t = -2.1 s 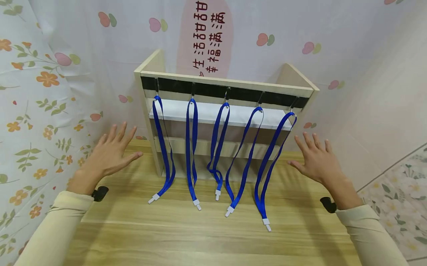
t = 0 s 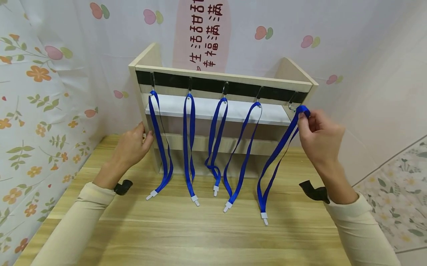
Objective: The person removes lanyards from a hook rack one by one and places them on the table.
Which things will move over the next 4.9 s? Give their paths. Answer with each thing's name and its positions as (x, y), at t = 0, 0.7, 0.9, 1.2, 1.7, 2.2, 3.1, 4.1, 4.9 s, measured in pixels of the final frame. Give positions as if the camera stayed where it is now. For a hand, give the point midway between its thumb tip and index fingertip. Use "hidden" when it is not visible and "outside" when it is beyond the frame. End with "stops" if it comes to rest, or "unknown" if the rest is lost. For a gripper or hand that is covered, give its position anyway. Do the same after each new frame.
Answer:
blue lanyard with white clip: (275, 157) (341, 127) (340, 127) (320, 136) (331, 163) (324, 167) (305, 180) (302, 177) (302, 177)
right hand: (306, 116) (391, 88) (373, 94) (343, 113) (358, 138) (346, 143) (317, 181) (315, 168) (278, 134)

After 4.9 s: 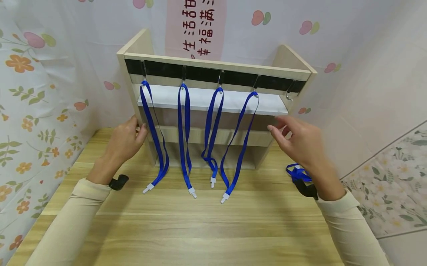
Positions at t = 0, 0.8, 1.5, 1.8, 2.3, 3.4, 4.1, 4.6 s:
blue lanyard with white clip: (237, 146) (236, 145) (270, 139) (287, 134) (290, 154) (273, 166) (266, 181) (266, 183)
right hand: (276, 125) (256, 103) (307, 92) (317, 95) (328, 132) (288, 143) (281, 175) (286, 181)

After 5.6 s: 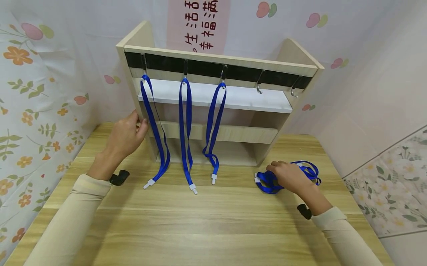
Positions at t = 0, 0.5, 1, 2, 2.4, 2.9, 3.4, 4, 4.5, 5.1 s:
blue lanyard with white clip: (213, 130) (213, 130) (213, 130) (213, 130) (218, 131) (241, 123) (234, 127) (252, 169) (236, 167) (227, 180)
right hand: (276, 174) (272, 157) (252, 131) (223, 94) (228, 90) (265, 70) (252, 91) (272, 125) (246, 130) (238, 169)

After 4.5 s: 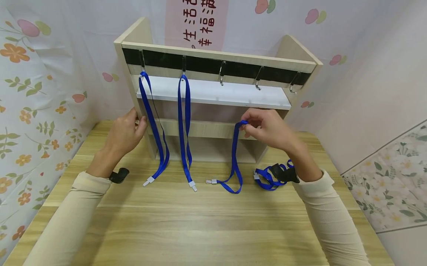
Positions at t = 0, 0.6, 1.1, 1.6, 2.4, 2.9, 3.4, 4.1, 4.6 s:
blue lanyard with white clip: (235, 164) (226, 177) (230, 179) (228, 179) (232, 178) (227, 178) stops
right hand: (245, 127) (237, 166) (241, 170) (230, 174) (232, 166) (230, 148) (206, 122) (178, 92) (186, 86)

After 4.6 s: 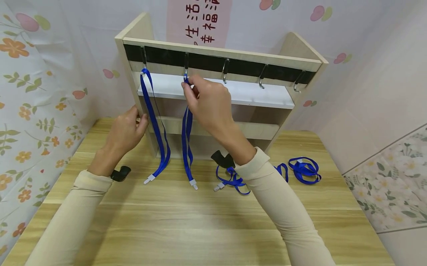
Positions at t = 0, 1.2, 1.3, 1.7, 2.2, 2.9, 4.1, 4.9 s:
blue lanyard with white clip: (187, 131) (176, 151) (186, 155) (199, 165) (192, 170) (183, 181) (188, 180) (188, 180)
right hand: (188, 84) (189, 123) (196, 126) (209, 131) (193, 139) (187, 180) (192, 156) (146, 93)

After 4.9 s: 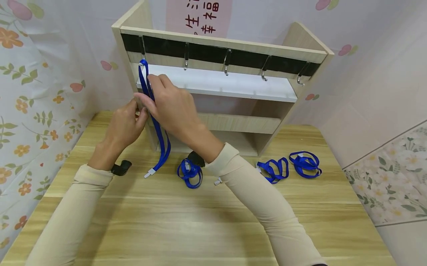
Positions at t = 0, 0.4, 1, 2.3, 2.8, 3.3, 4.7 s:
blue lanyard with white clip: (158, 128) (157, 127) (155, 125) (155, 193) (158, 216) (157, 209) (147, 213)
right hand: (145, 86) (143, 75) (133, 84) (128, 167) (167, 200) (163, 190) (165, 211)

